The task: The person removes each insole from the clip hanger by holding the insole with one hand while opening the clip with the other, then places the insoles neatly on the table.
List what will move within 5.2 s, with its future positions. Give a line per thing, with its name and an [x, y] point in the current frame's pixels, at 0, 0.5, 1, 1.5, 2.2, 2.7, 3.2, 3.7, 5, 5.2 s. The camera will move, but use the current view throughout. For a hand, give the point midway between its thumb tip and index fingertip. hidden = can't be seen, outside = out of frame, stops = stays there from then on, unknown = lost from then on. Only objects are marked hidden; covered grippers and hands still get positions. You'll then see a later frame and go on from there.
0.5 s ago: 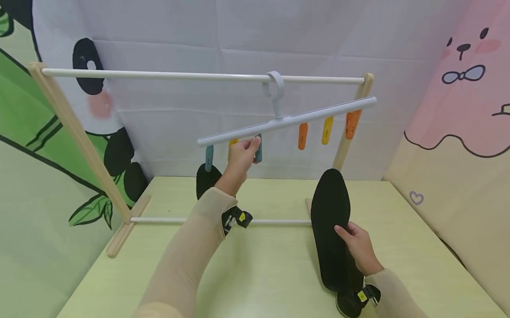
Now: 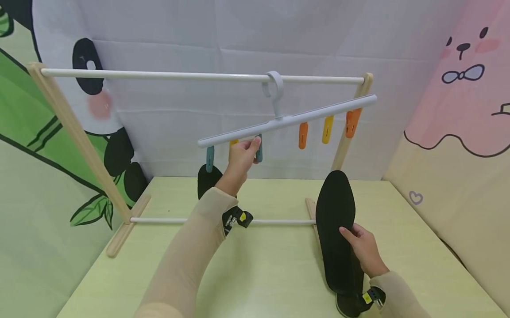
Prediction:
black insole: [337, 231] [341, 232] [345, 233] [346, 236] [348, 240] [347, 244] [348, 246] [349, 248] [365, 252] [368, 254]
right hand: [332, 226] [336, 225] [341, 227] [343, 230] [345, 232] [344, 236] [345, 238] [346, 239] [361, 243] [364, 245]

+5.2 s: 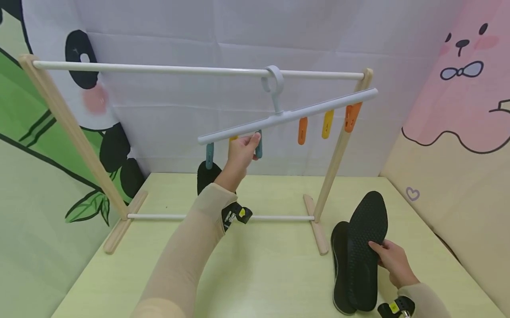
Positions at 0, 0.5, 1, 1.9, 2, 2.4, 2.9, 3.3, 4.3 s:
black insole: [366, 250] [367, 253] [377, 255] [378, 265] stops
left hand: [254, 139] [254, 138] [254, 138] [254, 138] [254, 138] [254, 138] [249, 133] [244, 134] [222, 136]
right hand: [362, 241] [363, 247] [375, 250] [376, 257] [376, 256] [380, 252] [376, 252] [366, 249] [348, 239]

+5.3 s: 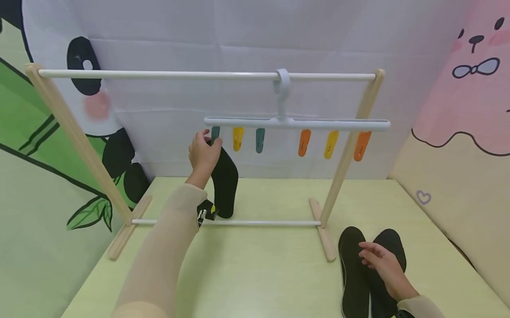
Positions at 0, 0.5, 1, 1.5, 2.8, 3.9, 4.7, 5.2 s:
black insole: [224, 179] [227, 185] [242, 187] [249, 200] [255, 222] [246, 225] [234, 216] [237, 217]
gray hanger with colored clips: [287, 124] [288, 122] [284, 123] [297, 124] [307, 125] [305, 124] [299, 124] [299, 123]
left hand: [208, 135] [212, 145] [212, 147] [217, 141] [226, 144] [225, 144] [218, 138] [218, 140]
right hand: [351, 247] [335, 244] [318, 236] [293, 222] [265, 228] [251, 217] [235, 208] [238, 211]

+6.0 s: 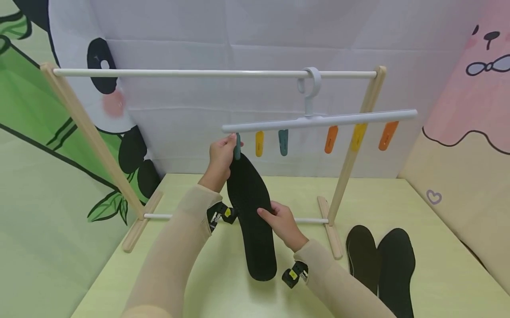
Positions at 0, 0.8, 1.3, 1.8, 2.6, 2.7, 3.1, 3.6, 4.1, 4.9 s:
black insole: [253, 216] [255, 216] [255, 218] [257, 219] [261, 222] [261, 222] [262, 222] [265, 222] [272, 223] [288, 222]
left hand: [232, 139] [233, 141] [233, 142] [233, 142] [233, 143] [233, 142] [233, 143] [233, 144] [234, 146] [234, 151]
right hand: [251, 210] [253, 211] [253, 212] [256, 214] [259, 218] [260, 218] [261, 218] [264, 219] [270, 220] [286, 218]

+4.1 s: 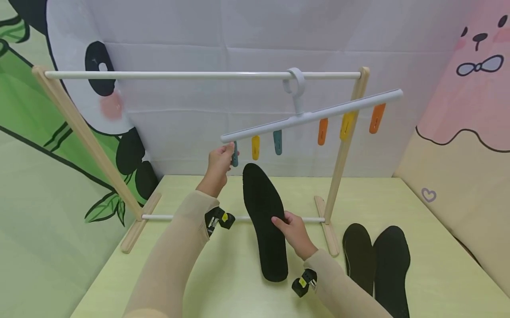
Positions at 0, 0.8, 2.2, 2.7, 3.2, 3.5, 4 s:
black insole: [266, 222] [282, 220] [305, 222] [315, 226] [326, 230] [340, 233] [353, 234]
right hand: [264, 218] [280, 217] [303, 216] [313, 221] [325, 224] [337, 226] [350, 229]

